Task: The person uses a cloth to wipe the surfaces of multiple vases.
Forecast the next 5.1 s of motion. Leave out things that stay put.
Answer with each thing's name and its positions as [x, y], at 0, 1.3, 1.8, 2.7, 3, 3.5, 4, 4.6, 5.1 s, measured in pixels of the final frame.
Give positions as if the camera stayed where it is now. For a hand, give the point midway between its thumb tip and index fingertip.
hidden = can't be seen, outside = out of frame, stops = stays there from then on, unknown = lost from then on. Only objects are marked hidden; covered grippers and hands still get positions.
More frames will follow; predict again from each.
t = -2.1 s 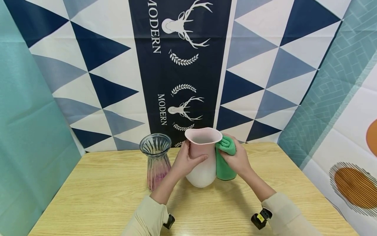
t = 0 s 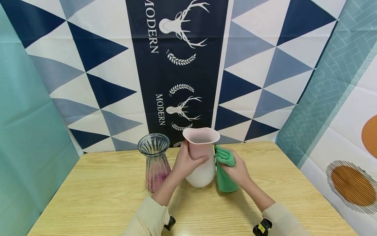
green cloth: [225, 168] [222, 163] [223, 166] [224, 178] [224, 177] [224, 166] [220, 163] [221, 168] [221, 175]
right hand: [227, 156] [222, 148] [222, 151] [223, 164] [223, 163] [223, 152] [221, 148] [220, 153] [221, 161]

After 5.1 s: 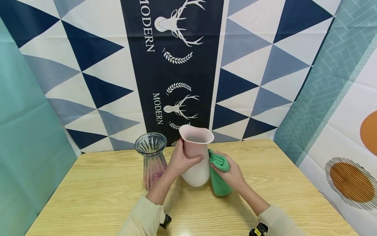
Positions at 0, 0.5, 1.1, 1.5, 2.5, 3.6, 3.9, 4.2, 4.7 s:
green cloth: [219, 173] [221, 177] [221, 166] [219, 161] [218, 162] [219, 169] [219, 170] [219, 173] [220, 176]
right hand: [218, 159] [220, 163] [221, 151] [220, 146] [217, 147] [217, 154] [217, 155] [218, 158] [218, 163]

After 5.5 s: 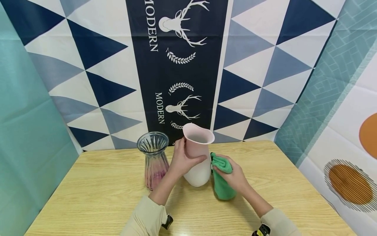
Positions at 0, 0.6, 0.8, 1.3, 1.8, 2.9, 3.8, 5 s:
green cloth: [222, 176] [222, 162] [219, 160] [218, 160] [218, 162] [220, 173] [221, 170] [217, 158]
right hand: [221, 161] [222, 147] [219, 145] [217, 145] [217, 147] [217, 159] [220, 158] [217, 147]

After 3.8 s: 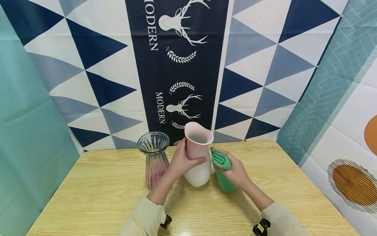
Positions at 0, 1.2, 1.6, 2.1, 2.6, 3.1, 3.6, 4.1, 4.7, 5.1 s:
green cloth: [223, 170] [218, 158] [218, 161] [219, 167] [219, 172] [220, 175] [222, 172] [220, 159] [218, 159] [218, 162]
right hand: [222, 158] [219, 147] [218, 150] [218, 154] [219, 160] [219, 165] [222, 160] [222, 146] [219, 146] [218, 150]

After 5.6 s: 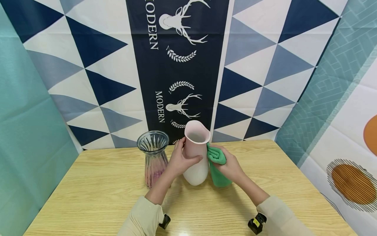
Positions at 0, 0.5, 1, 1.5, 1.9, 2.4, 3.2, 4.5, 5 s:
green cloth: [217, 165] [219, 172] [220, 176] [222, 181] [221, 171] [219, 152] [217, 158] [220, 174] [221, 175]
right hand: [217, 153] [218, 161] [218, 165] [219, 170] [220, 159] [221, 142] [218, 147] [220, 163] [221, 163]

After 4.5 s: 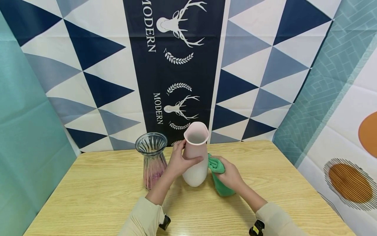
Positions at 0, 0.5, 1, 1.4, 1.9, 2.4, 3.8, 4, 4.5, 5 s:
green cloth: [219, 175] [219, 176] [219, 162] [217, 155] [217, 157] [219, 166] [221, 165] [221, 160] [220, 155] [221, 160]
right hand: [219, 163] [219, 164] [221, 149] [219, 142] [218, 146] [219, 154] [222, 153] [224, 147] [222, 143] [221, 148]

